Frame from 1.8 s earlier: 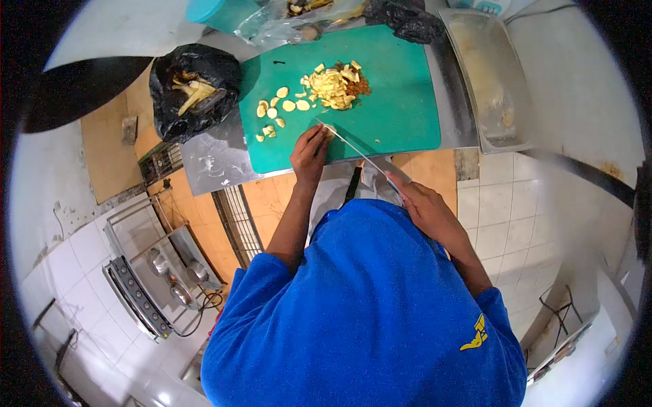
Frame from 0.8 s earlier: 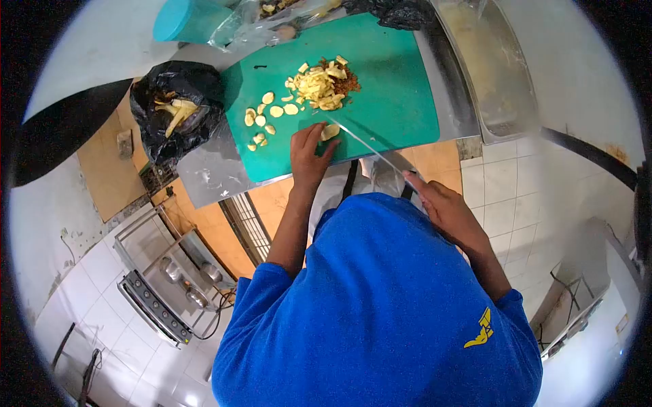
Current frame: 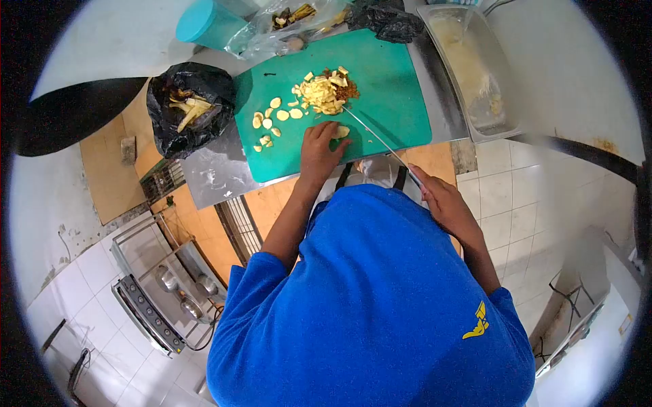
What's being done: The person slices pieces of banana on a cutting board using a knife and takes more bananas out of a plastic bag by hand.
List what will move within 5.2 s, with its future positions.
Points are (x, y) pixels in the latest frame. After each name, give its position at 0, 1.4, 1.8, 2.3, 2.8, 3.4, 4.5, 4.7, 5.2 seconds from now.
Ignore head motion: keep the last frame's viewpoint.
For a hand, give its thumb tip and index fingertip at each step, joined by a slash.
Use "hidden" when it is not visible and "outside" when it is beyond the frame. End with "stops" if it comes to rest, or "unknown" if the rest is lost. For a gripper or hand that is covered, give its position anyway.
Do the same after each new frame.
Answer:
right hand: (425, 191)/(413, 163) (415, 197)/(404, 173) (413, 202)/(405, 174) (414, 199)/(404, 172) (417, 194)/(405, 169) (418, 191)/(406, 168) (419, 193)/(406, 168) (423, 191)/(410, 166) (436, 188)/(423, 167)

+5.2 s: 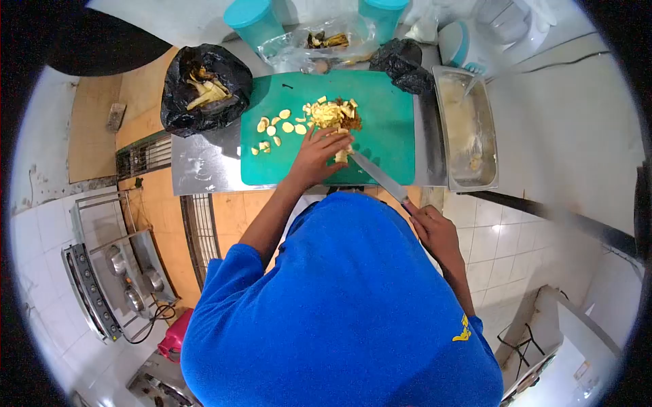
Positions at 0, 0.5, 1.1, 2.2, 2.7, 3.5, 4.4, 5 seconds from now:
long kitchen knife: (388, 184) (389, 177) (391, 176) (408, 172) (407, 179) (406, 177) (360, 181) (353, 182)
left hand: (342, 160)/(349, 141) (334, 130)/(337, 123) (344, 112)/(352, 101) (345, 168)/(338, 150) (342, 169)/(336, 154) (335, 166)/(332, 145) (315, 167)/(308, 153) (317, 165)/(310, 157)
right hand: (413, 221)/(405, 201) (408, 217)/(405, 197) (398, 222)/(402, 203) (433, 206)/(428, 187) (432, 213)/(426, 194) (427, 212)/(423, 192) (393, 208)/(382, 189) (383, 208)/(371, 190)

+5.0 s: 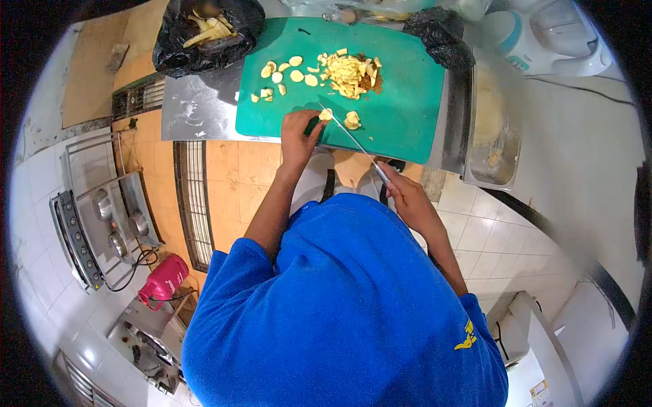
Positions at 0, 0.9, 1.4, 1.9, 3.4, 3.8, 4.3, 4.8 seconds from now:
long kitchen knife: (363, 150) (364, 154) (363, 153) (378, 160) (367, 152) (365, 152) (382, 164) (404, 151)
left hand: (324, 124)/(318, 114) (322, 123)/(318, 116) (322, 123)/(319, 114) (322, 122)/(318, 113) (324, 125)/(317, 116) (323, 125)/(316, 117) (322, 125)/(315, 116) (324, 128)/(333, 109)
right hand: (391, 186)/(381, 162) (394, 191)/(383, 165) (391, 187)/(381, 162) (412, 206)/(403, 181) (407, 194)/(395, 170) (403, 190)/(392, 165) (418, 201)/(408, 178) (438, 195)/(433, 171)

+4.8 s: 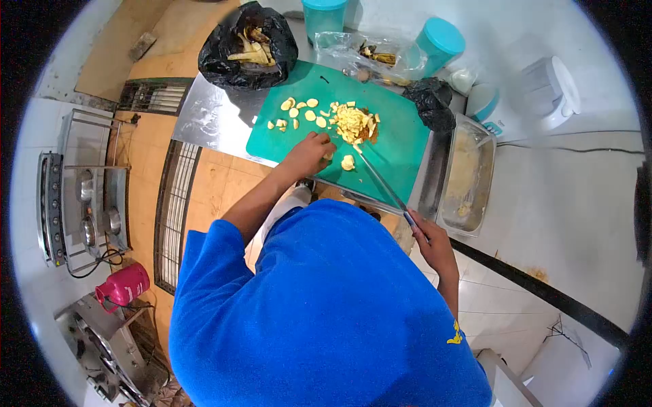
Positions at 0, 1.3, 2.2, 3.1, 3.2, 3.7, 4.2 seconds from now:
long kitchen knife: (389, 190) (397, 184) (408, 190) (404, 186) (403, 185) (406, 193) (413, 197)
round banana slice: (327, 156) hidden (359, 123) hidden hidden hidden hidden
left hand: (324, 165)/(335, 149) (325, 154)/(333, 149) (360, 129)/(365, 118) (368, 138)/(375, 137) (365, 134)/(369, 134) (364, 128)/(369, 125) (365, 128)/(369, 125)
right hand: (414, 229)/(411, 209) (411, 221)/(412, 203) (419, 227)/(421, 207) (408, 227)/(413, 207) (409, 228)/(412, 209) (414, 231)/(416, 213) (420, 234)/(423, 215)

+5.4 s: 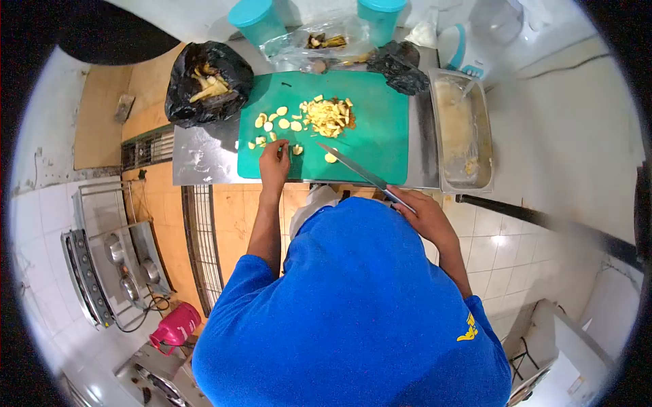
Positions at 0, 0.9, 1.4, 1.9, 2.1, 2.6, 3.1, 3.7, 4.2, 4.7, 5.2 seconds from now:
long kitchen knife: (368, 176) (335, 177) (351, 184) (339, 176) (338, 175) (349, 180) (340, 174) (335, 171) stops
right hand: (397, 208)/(390, 187) (358, 206)/(349, 182) (377, 214)/(368, 189) (365, 203)/(355, 178) (365, 201)/(354, 177) (377, 205)/(366, 182) (369, 202)/(360, 180) (361, 196)/(353, 175) (360, 195)/(351, 174) (363, 196)/(354, 174) (366, 200)/(355, 176)

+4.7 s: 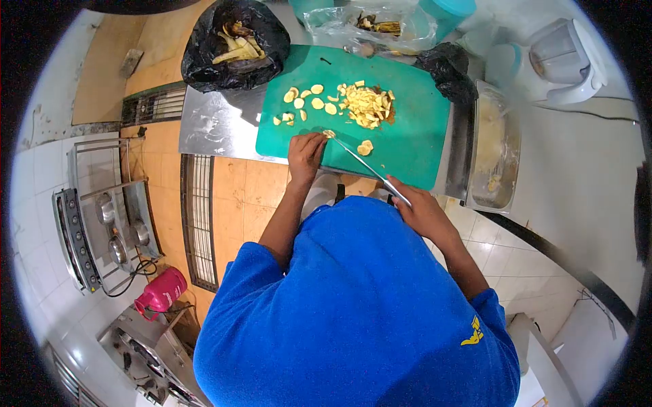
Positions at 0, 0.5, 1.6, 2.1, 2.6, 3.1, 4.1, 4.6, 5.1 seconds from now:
long kitchen knife: (372, 170) (370, 168) (382, 179) (373, 172) (371, 172) (371, 170) (430, 177) (441, 189) (432, 179)
small banana slice: (329, 133) (328, 134) (327, 133) (326, 133) (326, 133) (325, 133) (352, 114) (367, 104) hidden
left hand: (324, 142)/(323, 136) (323, 142)/(322, 136) (323, 142)/(322, 136) (320, 142)/(317, 135) (321, 142)/(317, 136) (322, 141)/(317, 135) (325, 140)/(332, 131) (373, 109)/(375, 99) (383, 119)/(393, 109)
right hand: (395, 199)/(389, 174) (398, 205)/(391, 177) (408, 209)/(401, 184) (401, 204)/(393, 178) (399, 204)/(391, 179) (399, 201)/(390, 176) (441, 217)/(443, 194) (445, 226)/(451, 203) (440, 220)/(445, 197)

